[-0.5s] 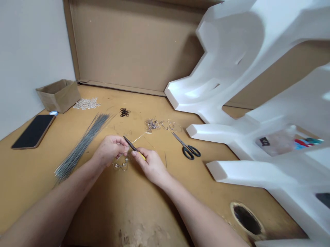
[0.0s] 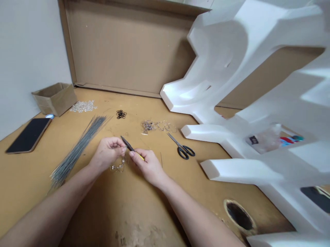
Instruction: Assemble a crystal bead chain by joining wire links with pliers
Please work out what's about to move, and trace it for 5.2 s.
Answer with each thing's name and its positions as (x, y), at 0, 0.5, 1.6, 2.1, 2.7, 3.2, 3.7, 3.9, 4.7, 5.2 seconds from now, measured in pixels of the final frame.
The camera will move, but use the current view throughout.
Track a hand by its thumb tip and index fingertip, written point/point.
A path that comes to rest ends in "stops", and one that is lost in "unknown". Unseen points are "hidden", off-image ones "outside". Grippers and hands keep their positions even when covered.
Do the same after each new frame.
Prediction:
small yellow-handled pliers: (133, 150) (131, 150) (141, 140) stops
red-handled long-nose pliers: hidden (220, 185) (220, 185) (193, 178) (174, 167) (132, 161) (124, 153) (121, 150) (127, 154) (128, 155)
left hand: (127, 150)/(125, 151) (126, 149)/(124, 150) (121, 141)/(116, 140) (120, 142)/(117, 141) (121, 141)/(118, 140) (121, 138)/(117, 138) (126, 145)/(122, 145) (126, 146)/(123, 146) (124, 148)/(122, 147) (123, 149)/(122, 149)
right hand: (129, 151)/(131, 163) (129, 149)/(132, 162) (146, 141)/(148, 136) (197, 193)/(198, 187) (177, 177)/(171, 182) (148, 176)/(142, 178) (137, 166)/(137, 175) (135, 164)/(137, 174) (133, 167)/(141, 175) (134, 168)/(144, 172)

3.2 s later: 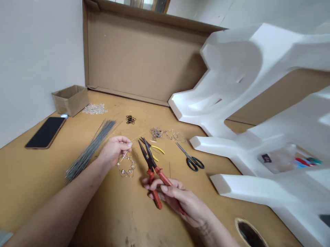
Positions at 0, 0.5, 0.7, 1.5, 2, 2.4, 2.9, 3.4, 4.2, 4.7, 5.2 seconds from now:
red-handled long-nose pliers: (154, 170) (147, 161) (144, 159) (146, 162) (146, 163) (148, 165) (149, 164) (153, 163) (151, 164) stops
left hand: (134, 144)/(130, 144) (138, 151)/(135, 152) (138, 153)/(135, 152) (135, 154)/(134, 154) (134, 155)/(134, 155) (136, 156)/(135, 156) (137, 156)/(136, 156) stops
right hand: (161, 185)/(154, 186) (150, 174)/(149, 183) (149, 172)/(149, 182) (145, 174)/(152, 183) (144, 175)/(155, 181) (145, 175)/(145, 175) (149, 174)/(145, 172) (157, 170)/(151, 160) (148, 178)/(148, 181) (150, 179)/(145, 179) (153, 181)/(145, 177)

